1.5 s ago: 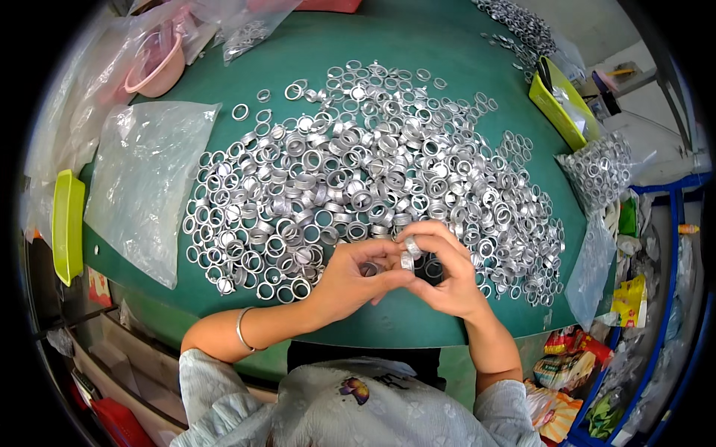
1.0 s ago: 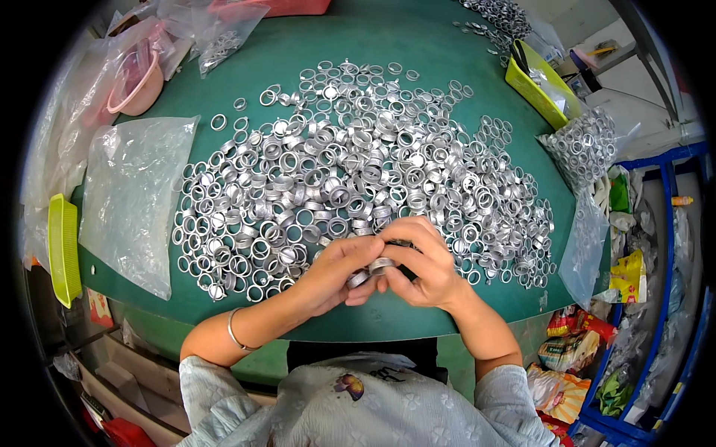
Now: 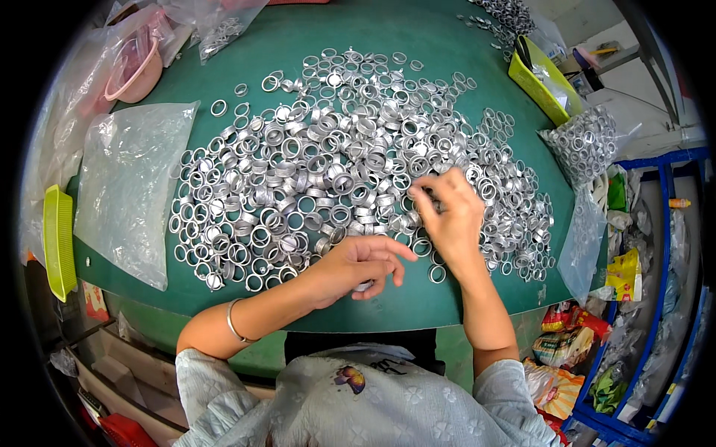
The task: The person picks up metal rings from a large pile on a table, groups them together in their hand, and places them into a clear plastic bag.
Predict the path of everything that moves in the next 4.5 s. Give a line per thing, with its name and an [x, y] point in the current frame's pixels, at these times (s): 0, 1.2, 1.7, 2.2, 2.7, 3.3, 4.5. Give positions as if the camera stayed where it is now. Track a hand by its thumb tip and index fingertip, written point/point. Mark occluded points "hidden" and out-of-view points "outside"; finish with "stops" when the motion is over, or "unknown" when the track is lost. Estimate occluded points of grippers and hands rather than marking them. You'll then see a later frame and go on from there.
bunch of metal rings: [362, 286] [362, 243] [363, 243] [378, 262] [391, 279] [376, 273] [373, 251]
left hand: [391, 270]/[413, 260] [390, 250]/[395, 219] [389, 248]/[397, 221] [398, 258]/[407, 261] [418, 297]/[423, 291] [387, 231]/[419, 238] [393, 261]/[408, 244]
right hand: [418, 191]/[425, 184] [411, 220]/[408, 236] [395, 243]/[390, 212] [437, 214]/[415, 191] [365, 177]/[375, 171] [423, 237]/[423, 228] [452, 158]/[450, 136]

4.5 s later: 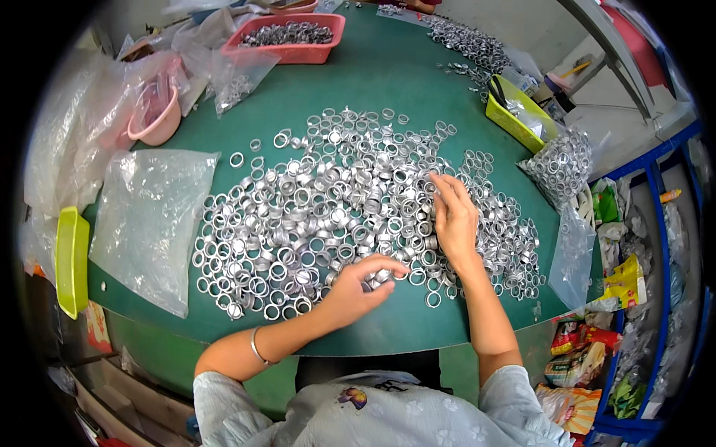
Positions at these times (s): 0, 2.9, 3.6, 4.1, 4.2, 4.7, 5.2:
bunch of metal rings: hidden hidden hidden hidden [445, 322] [421, 320] [414, 327]
small handful of metal rings: hidden hidden [520, 297] [497, 304] [477, 322] [479, 304] [467, 329]
right hand: [439, 196]/[435, 177] [408, 200]/[407, 206] [505, 285]/[509, 270] [475, 300]/[474, 290] [459, 314]/[457, 302] [454, 297]/[459, 293] [444, 321]/[444, 313]

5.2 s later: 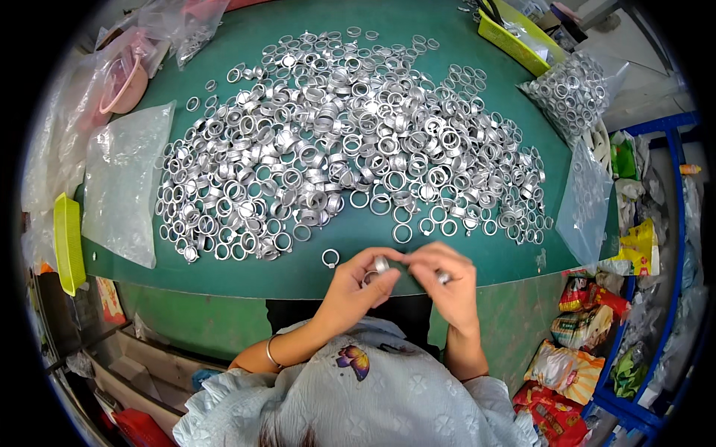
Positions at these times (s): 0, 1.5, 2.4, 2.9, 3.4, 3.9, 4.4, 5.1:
bunch of metal rings: [376, 269] [388, 278] [368, 274] [374, 289] [369, 287] [370, 285] [369, 277] [372, 276]
small handful of metal rings: [443, 276] [426, 287] [421, 280] hidden hidden hidden [429, 259] hidden
left hand: [396, 276]/[401, 257] [382, 257]/[407, 260] [390, 272]/[396, 242] [379, 257]/[398, 263] [371, 252]/[382, 268] [374, 256]/[395, 255] [370, 251]/[389, 250] [366, 245]/[388, 246]
right hand: [414, 264]/[414, 254] [399, 281]/[405, 257] [417, 256]/[405, 258] [409, 218]/[419, 204] [436, 243]/[430, 242] [415, 234]/[425, 215] [399, 251]/[402, 234] [406, 203]/[410, 193]

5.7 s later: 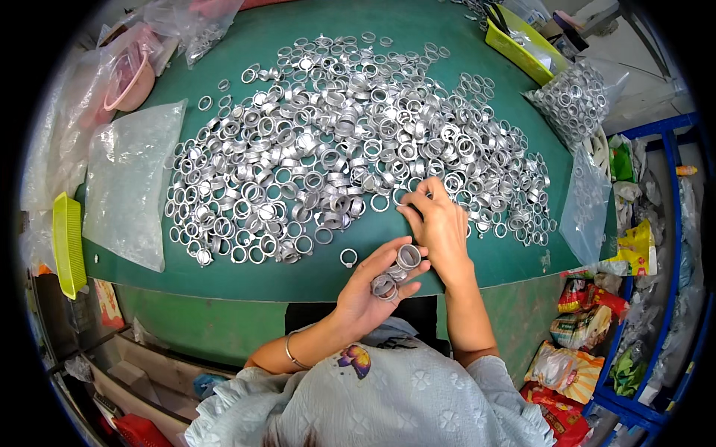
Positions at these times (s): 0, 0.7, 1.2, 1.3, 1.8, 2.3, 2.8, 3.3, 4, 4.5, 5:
bunch of metal rings: [395, 274] [390, 263] [383, 262] [384, 265] [384, 269] [378, 270] [392, 273] [394, 275] [392, 269] [390, 257] [386, 254]
small handful of metal rings: hidden [457, 252] [448, 264] [446, 268] [455, 244] [451, 209] [452, 263] [452, 271] [452, 283] [431, 297] [437, 296]
left hand: [387, 251]/[405, 236] [379, 249]/[392, 226] [374, 250]/[383, 224] [374, 250]/[383, 225] [376, 252]/[387, 226] [365, 246]/[385, 234] [383, 263]/[396, 243] [378, 247]/[409, 236] [372, 249]/[404, 225] [360, 239]/[394, 210] [356, 235]/[388, 207]
right hand: [407, 210]/[411, 202] [427, 250]/[423, 244] [410, 270]/[413, 240] [407, 272]/[411, 243] [459, 225]/[453, 203] [425, 200]/[425, 204] [426, 262]/[426, 256] [423, 271]/[426, 262] [430, 263]/[430, 251] [399, 300]/[404, 274] [402, 293]/[411, 267]

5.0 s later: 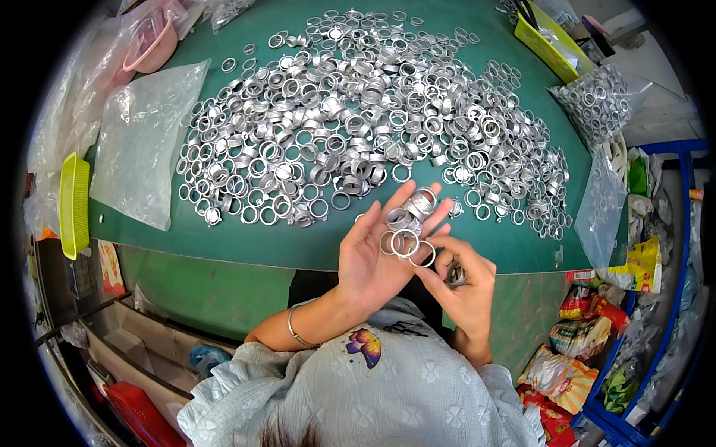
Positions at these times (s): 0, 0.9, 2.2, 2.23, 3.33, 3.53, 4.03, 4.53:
bunch of metal rings: [406, 225] [399, 229] [363, 286] [364, 284] [363, 271] [356, 262] [360, 269] [345, 248]
small handful of metal rings: [454, 274] [458, 266] hidden hidden [416, 202] [424, 210] [407, 263] [425, 245]
left hand: [377, 201]/[413, 177] [382, 204]/[415, 184] [357, 252]/[384, 252] [353, 249]/[381, 247] [374, 257]/[392, 239] [380, 261]/[386, 234] [381, 259]/[386, 230] [373, 251]/[373, 220]
right hand: [418, 268]/[430, 240] [427, 251]/[442, 226] [394, 270]/[390, 259] [395, 281]/[388, 270] [387, 190]/[398, 175] [393, 197]/[399, 188] [374, 267]/[381, 251] [439, 212]/[402, 213]

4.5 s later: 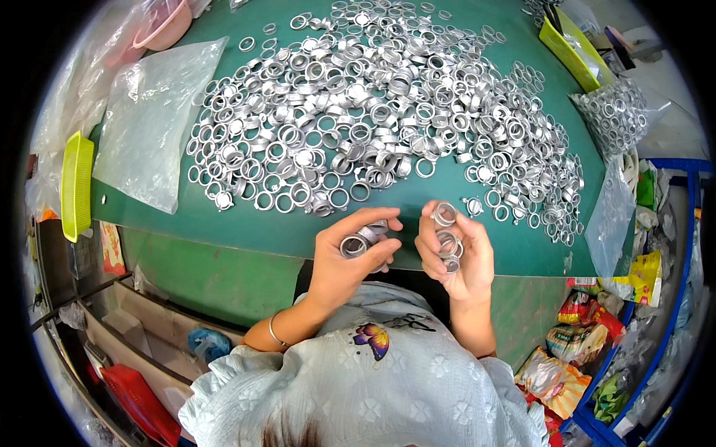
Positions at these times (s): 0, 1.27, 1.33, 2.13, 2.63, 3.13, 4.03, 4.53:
bunch of metal rings: [365, 241] [371, 246] [371, 247] [367, 247] hidden hidden [382, 240] [393, 249]
small handful of metal rings: [447, 244] [442, 192] [428, 189] [456, 159] [450, 166] [449, 176] [436, 222] [440, 239]
right hand: [464, 211]/[426, 209] [415, 182]/[420, 176] [409, 179]/[415, 174] [445, 153]/[453, 146] [442, 155]/[448, 151] [437, 172]/[444, 160] [434, 226]/[426, 222] [413, 240]/[415, 224]

